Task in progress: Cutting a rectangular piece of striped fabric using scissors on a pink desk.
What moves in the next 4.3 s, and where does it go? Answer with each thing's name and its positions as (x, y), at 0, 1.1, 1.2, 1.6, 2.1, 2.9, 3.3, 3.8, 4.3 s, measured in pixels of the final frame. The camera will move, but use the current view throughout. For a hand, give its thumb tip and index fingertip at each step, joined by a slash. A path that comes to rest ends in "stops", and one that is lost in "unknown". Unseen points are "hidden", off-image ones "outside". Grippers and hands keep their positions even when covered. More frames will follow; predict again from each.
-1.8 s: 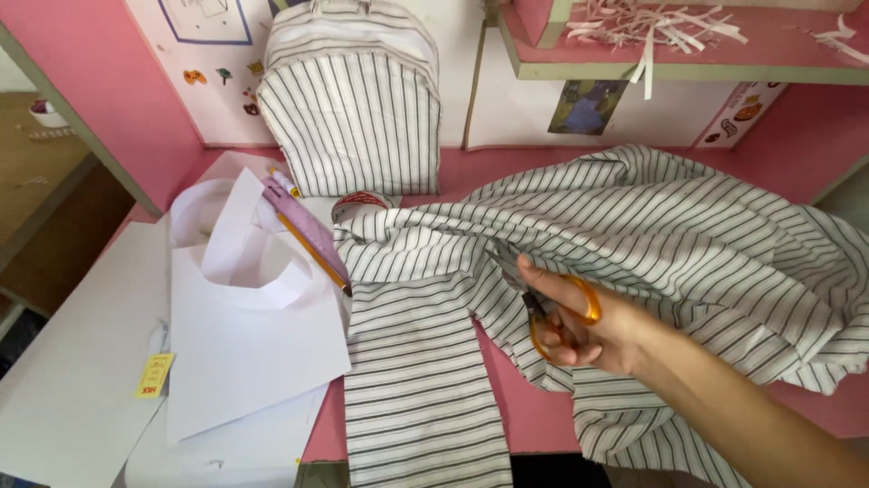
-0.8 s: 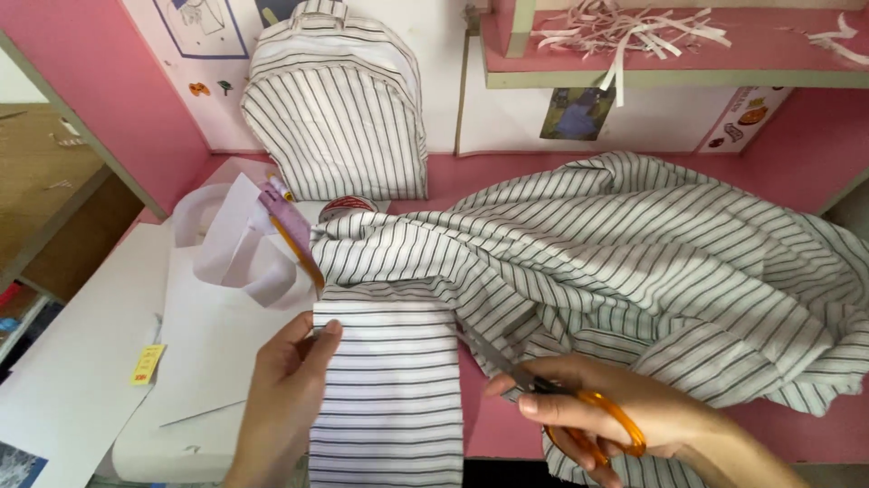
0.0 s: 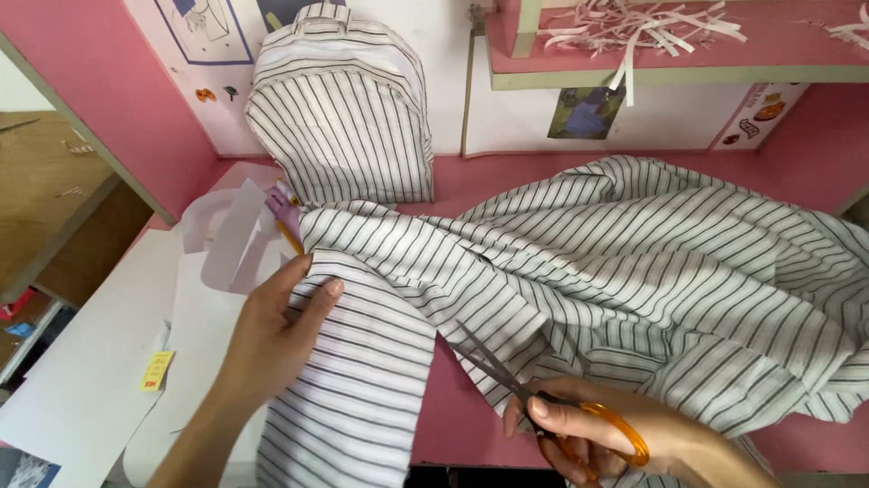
orange-handled scissors: (532, 404) (494, 347) (492, 347) (493, 352) (475, 345) (462, 349) (451, 349) (439, 343) (432, 340)
rectangular striped fabric piece: (350, 386) (359, 308) (355, 306) (357, 299) (349, 301) (326, 318) (319, 328) (306, 329) (295, 331)
left hand: (339, 281)/(333, 296) (373, 246)/(377, 238) (373, 245)/(371, 240) (372, 248)/(373, 238) (367, 248)/(371, 238) (359, 269)/(369, 221) (369, 283)/(383, 230) (373, 296)/(381, 219) (369, 313)/(382, 207)
right hand: (526, 404)/(518, 441) (482, 374)/(469, 335) (476, 377)/(471, 340) (492, 381)/(475, 347) (447, 375)/(459, 364) (420, 378)/(457, 369) (407, 368)/(459, 357) (394, 362)/(451, 348) (387, 360)/(445, 345)

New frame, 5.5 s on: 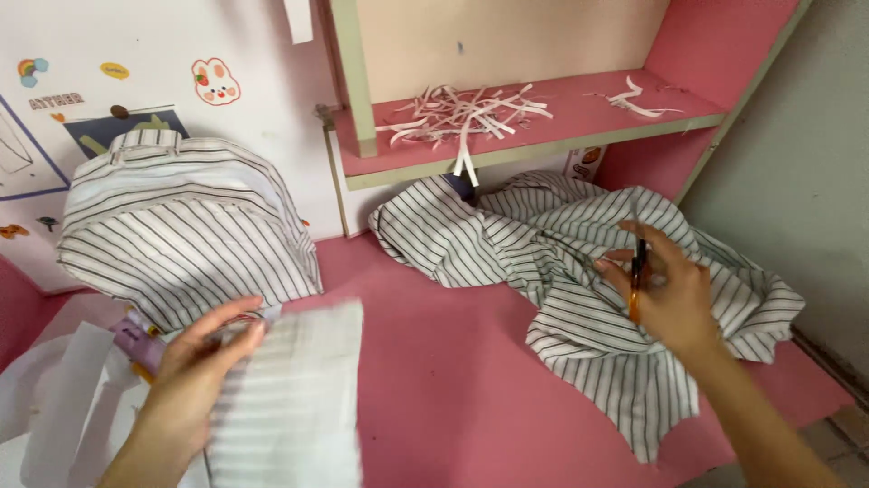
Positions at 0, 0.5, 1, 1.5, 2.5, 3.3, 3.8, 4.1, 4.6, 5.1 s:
orange-handled scissors: (638, 268) (600, 262) (615, 246) (615, 241) (597, 258) (427, 301) (424, 307) (458, 286) (453, 296) (448, 295)
large striped cloth: (597, 271) (626, 268) (667, 252) (659, 223) (655, 257) (508, 266) stops
rectangular striped fabric piece: (292, 400) (475, 365) (475, 365) (475, 365) (475, 365) (384, 390) (372, 391) (346, 382) (355, 393) (357, 399)
left hand: (263, 327)/(261, 303) (509, 285)/(525, 278) (595, 155)/(595, 186) outside (560, 248)/(579, 225) (388, 376)/(352, 322) (381, 356)/(315, 308) (361, 348)/(323, 279) (362, 348)/(352, 310) (363, 361)/(339, 305)
right hand: (598, 268)/(617, 226) (569, 251)/(583, 228) (592, 244)/(590, 225) (590, 238)/(590, 225) (572, 245)/(598, 234) (411, 327)/(417, 288) (411, 333)/(413, 295) (420, 310)/(428, 271) (432, 316)/(434, 281) (434, 312)/(438, 282)

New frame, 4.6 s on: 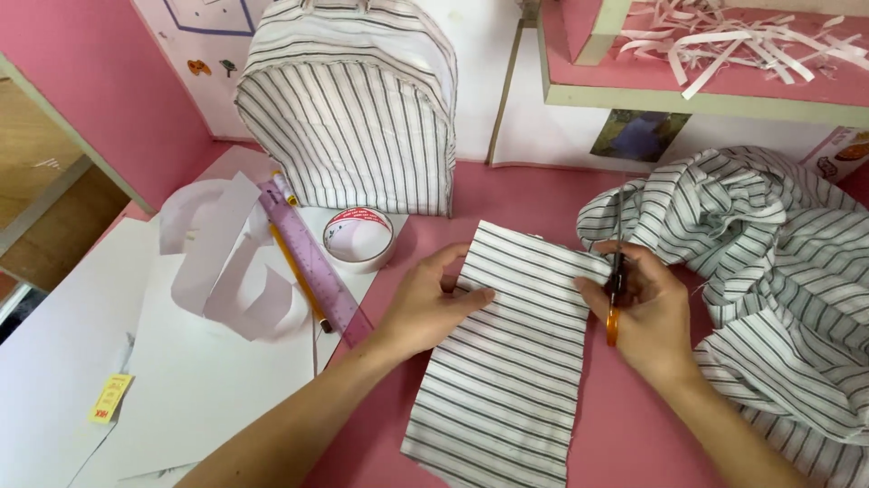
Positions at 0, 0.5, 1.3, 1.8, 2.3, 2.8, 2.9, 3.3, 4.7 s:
orange-handled scissors: (616, 274) (607, 270) (612, 274) (640, 264) (628, 272) (617, 273) (617, 275) (630, 271) (684, 258)
rectangular striped fabric piece: (509, 355) (505, 361) (464, 367) (478, 360) (465, 343) (502, 330) (502, 331) (511, 331) (554, 228)
left hand: (495, 295)/(492, 249) (493, 309)/(481, 239) (482, 285)/(489, 247) (490, 286)/(498, 246) (474, 266)/(428, 276) (472, 248)/(475, 252) (471, 250)/(473, 253) (483, 265)/(464, 247) (370, 224)/(436, 213)
right hand: (579, 288)/(599, 249) (582, 284)/(600, 251) (570, 291)/(580, 262) (590, 281)/(604, 246) (585, 294)/(588, 260) (567, 307)/(580, 272) (570, 306)/(577, 272) (580, 297)/(579, 266) (615, 295)/(624, 281)

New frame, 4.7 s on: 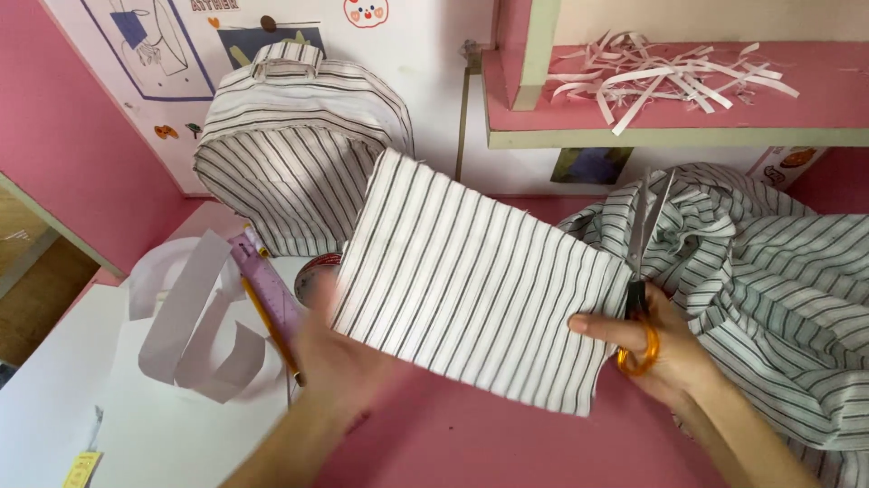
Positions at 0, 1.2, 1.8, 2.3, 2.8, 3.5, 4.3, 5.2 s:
orange-handled scissors: (637, 285) (527, 372) (557, 353) (534, 388) (529, 394) stops
rectangular striped fabric piece: (475, 287) (416, 391) (369, 363) (363, 383) (361, 387) stops
left hand: (330, 278)/(398, 259) (432, 323)/(407, 339) (372, 294)/(297, 295) (375, 312)/(379, 314) (378, 315)/(379, 319) (375, 316)/(376, 320) (374, 317)/(381, 313) (375, 317)/(381, 314)
right hand: (577, 326)/(586, 311) (540, 348)/(530, 336) (533, 389)/(520, 352) (516, 426)/(517, 411) (510, 433)/(514, 413) (502, 427)/(523, 415) (504, 433)/(537, 416) (505, 438)/(518, 418)

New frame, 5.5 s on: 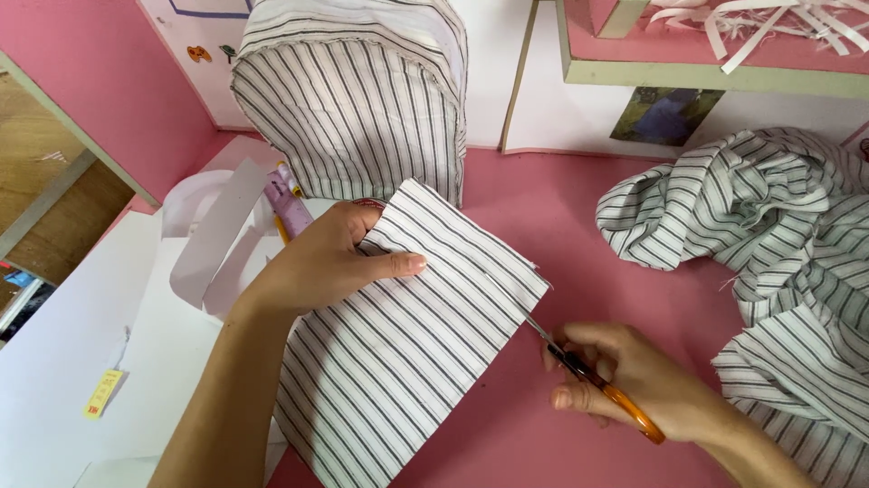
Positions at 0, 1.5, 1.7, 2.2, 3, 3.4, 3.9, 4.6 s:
orange-handled scissors: (570, 361) (563, 365) (568, 366) (576, 379) (589, 395) (588, 394) (605, 404) (591, 405)
rectangular striped fabric piece: (403, 336) (403, 342) (406, 342) (426, 354) (440, 368) (444, 369) (444, 373) (447, 378)
left hand: (423, 263)/(429, 259) (431, 264)/(431, 267) (432, 266)/(434, 269) (456, 285)/(446, 293) (476, 294)/(469, 301) (481, 294)/(469, 305) (483, 293)/(463, 303) (488, 302)/(476, 306)
right hand: (546, 399)/(571, 385) (523, 394)/(596, 382) (532, 395)/(570, 390) (526, 402)/(548, 395) (555, 397)/(564, 395) (559, 398)/(588, 399) (553, 398)/(549, 372) (555, 394)/(545, 390)

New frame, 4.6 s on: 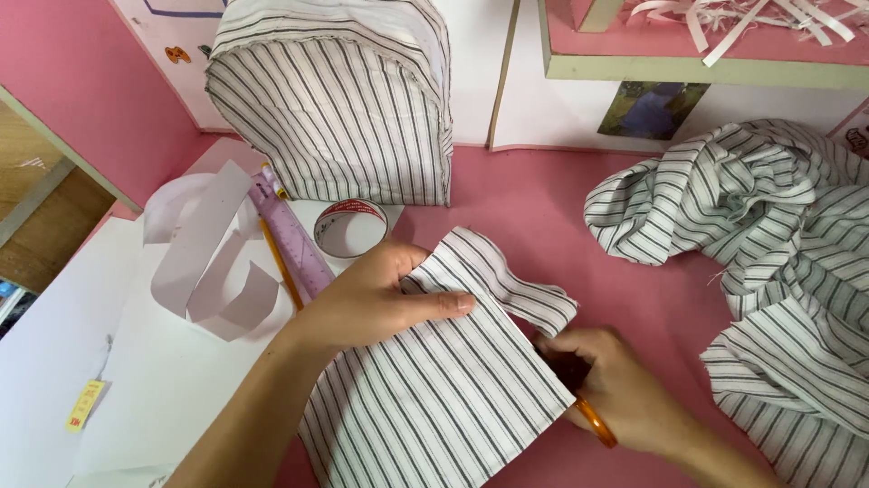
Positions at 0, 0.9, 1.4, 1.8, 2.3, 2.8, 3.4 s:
orange-handled scissors: (581, 403) (561, 366) (548, 357) (543, 369) (594, 298) (519, 336) (644, 274)
rectangular striped fabric piece: (434, 380) (457, 395) (451, 393) (453, 412) (454, 416) (423, 413) (454, 363)
narrow striped fabric strip: (516, 285) (503, 273) (511, 292) (519, 308) (529, 331) (490, 345) (554, 252)
left hand: (474, 302)/(463, 306) (500, 312)/(460, 332) (493, 308)/(446, 320) (515, 341)/(465, 349) (509, 352)/(521, 339) (454, 344)/(461, 324) (462, 244)/(468, 233)
right hand: (546, 392)/(536, 388) (538, 384)/(499, 359) (556, 384)/(550, 384) (529, 382)/(518, 385) (556, 297)/(570, 318) (505, 376)/(505, 330) (589, 303)/(584, 265)

